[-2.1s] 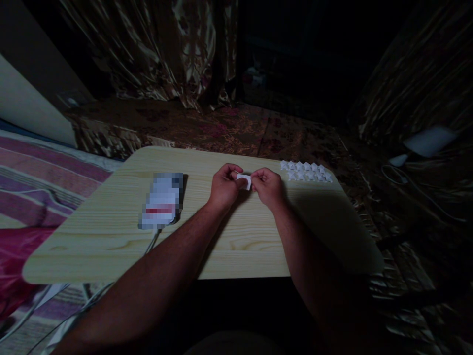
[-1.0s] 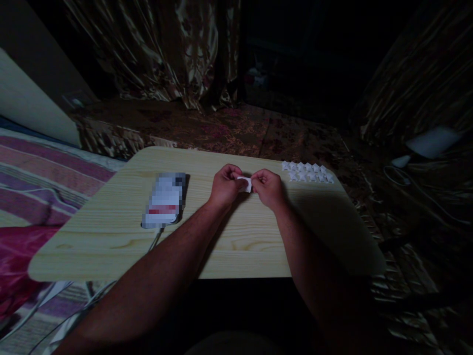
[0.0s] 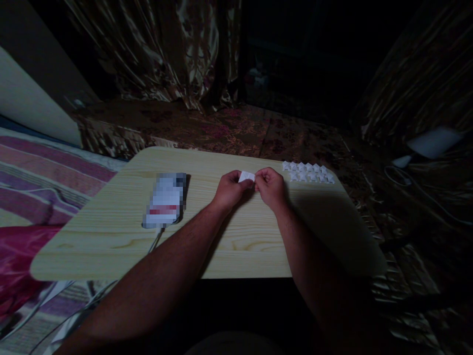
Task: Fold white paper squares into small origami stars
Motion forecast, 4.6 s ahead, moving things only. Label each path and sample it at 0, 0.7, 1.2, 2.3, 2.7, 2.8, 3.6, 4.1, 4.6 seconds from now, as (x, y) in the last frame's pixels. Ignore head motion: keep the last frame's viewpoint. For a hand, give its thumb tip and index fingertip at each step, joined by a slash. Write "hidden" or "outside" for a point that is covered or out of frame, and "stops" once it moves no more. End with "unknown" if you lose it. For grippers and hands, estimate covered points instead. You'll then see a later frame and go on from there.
small folded white paper: (247, 177) (243, 173) (246, 175) (246, 178) (243, 174) (241, 174) (244, 188) (244, 192) (245, 195)
left hand: (252, 182)/(248, 181) (249, 179)/(243, 174) (251, 184)/(247, 174) (250, 182)/(243, 170) (247, 178)/(241, 163) (246, 177)/(242, 163) (247, 184)/(244, 178) (246, 187)/(246, 182) (248, 190)/(247, 185)
right hand: (256, 177)/(256, 177) (251, 182)/(252, 183) (252, 181)/(254, 184) (250, 182)/(254, 185) (246, 182)/(250, 183) (246, 183)/(249, 184) (250, 188)/(251, 182) (252, 188)/(250, 183) (253, 191)/(252, 188)

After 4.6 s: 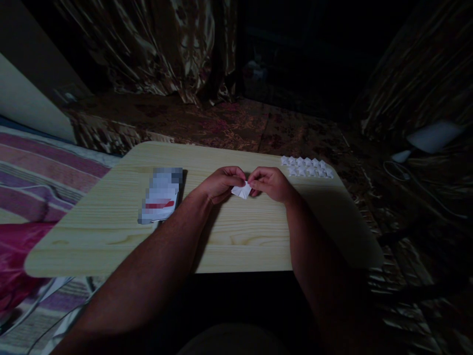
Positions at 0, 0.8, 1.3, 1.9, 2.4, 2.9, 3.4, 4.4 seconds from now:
small folded white paper: (242, 189) (248, 191) (249, 191) (249, 192) (249, 192) (250, 192) (250, 192) (251, 184)

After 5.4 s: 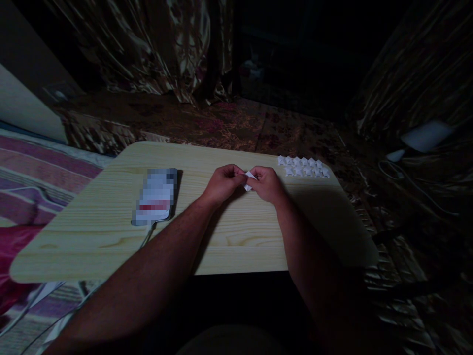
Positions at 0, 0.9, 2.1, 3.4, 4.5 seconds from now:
left hand: (246, 178)/(244, 177) (245, 176)/(244, 179) (245, 172)/(243, 177) (248, 176)/(243, 170) (246, 181)/(242, 168)

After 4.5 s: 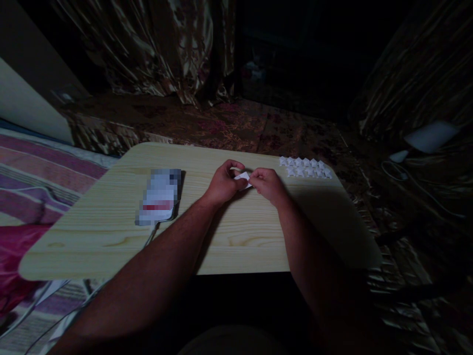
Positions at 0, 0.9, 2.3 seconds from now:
left hand: (248, 182)/(244, 168) (247, 177)/(243, 177) (246, 178)/(243, 180)
right hand: (251, 180)/(250, 182) (251, 175)/(250, 172) (250, 175)/(248, 175)

